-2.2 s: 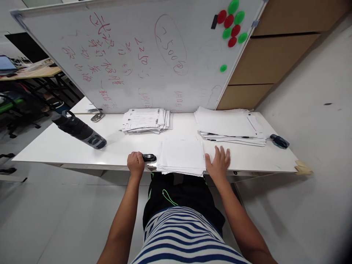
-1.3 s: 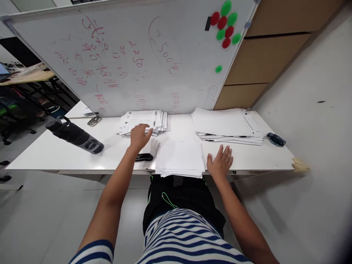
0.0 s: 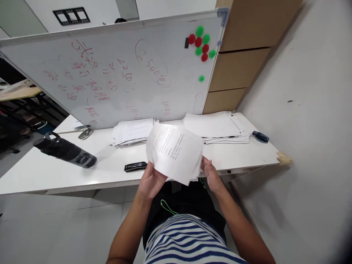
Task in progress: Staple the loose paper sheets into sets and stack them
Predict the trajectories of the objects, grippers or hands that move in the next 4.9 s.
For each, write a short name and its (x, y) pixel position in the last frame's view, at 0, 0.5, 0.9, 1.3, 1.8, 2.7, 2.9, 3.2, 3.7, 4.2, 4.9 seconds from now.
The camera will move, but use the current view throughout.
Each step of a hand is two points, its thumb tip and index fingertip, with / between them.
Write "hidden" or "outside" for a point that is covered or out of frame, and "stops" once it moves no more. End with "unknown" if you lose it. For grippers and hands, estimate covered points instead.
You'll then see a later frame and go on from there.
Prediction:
paper set with short text lines: (175, 152) (176, 165) (172, 167) (174, 165) (176, 163) (176, 164) (171, 176) (172, 174) (167, 174) (160, 171) (162, 172)
left hand: (152, 157)/(162, 148) (150, 164)/(159, 157) (154, 167)/(157, 164) (161, 169)/(158, 166) (164, 166)/(163, 161) (164, 168)/(164, 164) (159, 178)/(160, 174) (140, 165)/(140, 160) (142, 166)/(137, 162) (143, 170)/(140, 163) (153, 152)/(152, 151)
right hand: (207, 160)/(198, 154) (195, 169)/(193, 164) (193, 171)/(188, 169) (190, 170)/(195, 158) (191, 163)/(194, 156) (195, 168)/(195, 166) (190, 176)/(188, 170) (189, 176)/(187, 171) (182, 175)/(180, 168) (173, 174)/(171, 168) (171, 177)/(170, 172)

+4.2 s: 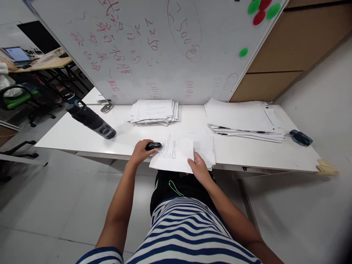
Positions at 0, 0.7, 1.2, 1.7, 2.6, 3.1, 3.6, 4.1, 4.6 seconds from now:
paper set with short text lines: (174, 153) (175, 154) (173, 154) (189, 151) (191, 149) stops
left hand: (156, 149)/(154, 142) (168, 134)/(167, 133) (148, 132)/(153, 136) (147, 135)/(148, 144) (146, 135)/(149, 143) (146, 135)/(149, 143) (147, 136)/(149, 143) (163, 115)/(156, 112) (158, 109)/(154, 115)
right hand: (187, 158)/(185, 152) (184, 161)/(184, 155) (187, 159)/(184, 158) (207, 157)/(205, 158) (212, 156)/(211, 152) (209, 153)/(215, 147) (220, 149)/(221, 145) stops

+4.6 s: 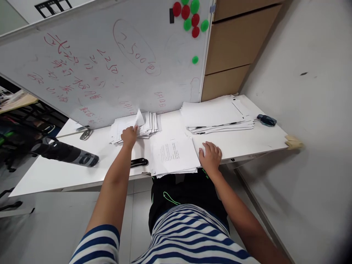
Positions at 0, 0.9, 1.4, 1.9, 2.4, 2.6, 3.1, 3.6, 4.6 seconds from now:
paper set with long text lines: (136, 122) (135, 125) (163, 146) (166, 150) (162, 151) (165, 154) (166, 158) (163, 156) (165, 155)
left hand: (137, 126)/(135, 132) (119, 133)/(133, 133) unknown
right hand: (202, 149)/(203, 144) (200, 149)/(201, 144) (186, 163)/(186, 154) (189, 162)/(188, 160) (187, 163)/(186, 159) (183, 164)/(182, 160) (180, 167)/(179, 164) (177, 172)/(173, 167) (179, 171)/(178, 165)

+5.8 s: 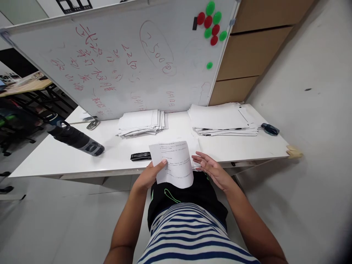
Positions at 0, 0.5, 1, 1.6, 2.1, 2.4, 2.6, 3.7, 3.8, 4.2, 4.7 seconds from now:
paper set with long text lines: (173, 164) (183, 163) (187, 161) (173, 166) (169, 168) (169, 167) (169, 167) (182, 163) (181, 160) (178, 152) (181, 151)
left hand: (165, 160)/(167, 152) (167, 159)/(170, 155) (146, 157)/(144, 153) (147, 159)/(144, 157) (146, 155)/(146, 151) (156, 142)/(154, 143) (159, 145)/(156, 141) (143, 152)/(145, 157) stops
right hand: (201, 161)/(196, 152) (198, 165)/(195, 160) (200, 162)/(198, 159) (185, 164)/(183, 162) (181, 164)/(179, 161) (181, 164)/(179, 161) (181, 165)/(179, 162) (199, 162)/(196, 158) (198, 160)/(195, 156) (192, 153)/(195, 147) (202, 145)/(211, 136)

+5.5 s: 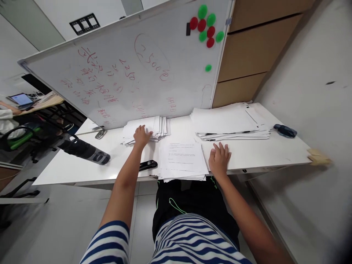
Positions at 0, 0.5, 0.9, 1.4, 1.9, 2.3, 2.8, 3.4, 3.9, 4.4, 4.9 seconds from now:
paper set with dense text block: (142, 126) (142, 126) (139, 125) (139, 126) (139, 126) (139, 126) (138, 126) (151, 146) (158, 175) (153, 178) (151, 185)
paper sheet with printed table: hidden hidden hidden hidden hidden hidden (140, 125) (174, 155) (186, 179) (184, 178) (179, 146)
left hand: (150, 132)/(145, 127) (146, 130)/(145, 130) (142, 129)/(141, 127) (147, 130)/(141, 126) (149, 131)/(144, 130) (147, 129)/(144, 131) (143, 130)/(143, 132) (156, 152)/(156, 150) (154, 162)/(159, 168) (146, 163)/(153, 169) (134, 177)/(140, 180)
right hand: (213, 150)/(212, 144) (212, 150)/(210, 145) (211, 150)/(210, 145) (209, 149)/(210, 145) (208, 149)/(210, 145) (208, 149)/(210, 145) (207, 149)/(210, 145) (204, 159)/(207, 145) (195, 173)/(194, 167) (192, 174)/(191, 170) (184, 148)/(183, 147)

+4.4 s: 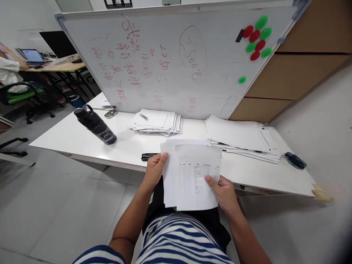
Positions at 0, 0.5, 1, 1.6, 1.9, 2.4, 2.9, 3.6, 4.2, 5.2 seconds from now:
black stapler: (149, 156) (149, 156) (149, 156) (149, 156) (149, 156) (149, 156) (149, 156) (156, 157) stops
paper set with dense text block: (171, 170) (164, 176) (134, 187) (192, 161) (197, 163) (195, 161) (197, 157) (203, 168) (184, 175) (174, 175)
paper sheet with printed table: (197, 178) (194, 146) (152, 120) (157, 119) stops
left hand: (166, 154)/(168, 161) (147, 164)/(149, 168) (117, 187)/(125, 187) (164, 156)/(166, 165) (169, 159)/(168, 153) (172, 167)/(178, 158) (186, 160)/(184, 157) (167, 159)/(165, 149) (157, 161)/(155, 155) (160, 147)/(162, 145)
right hand: (206, 177)/(203, 173) (202, 149)/(199, 148) (143, 123)/(142, 124) (204, 184)/(201, 167) (212, 167)/(209, 168) (211, 161)/(206, 164) (208, 163)/(206, 161) (213, 176)/(213, 174) (198, 181)/(196, 175) (186, 177)/(184, 171)

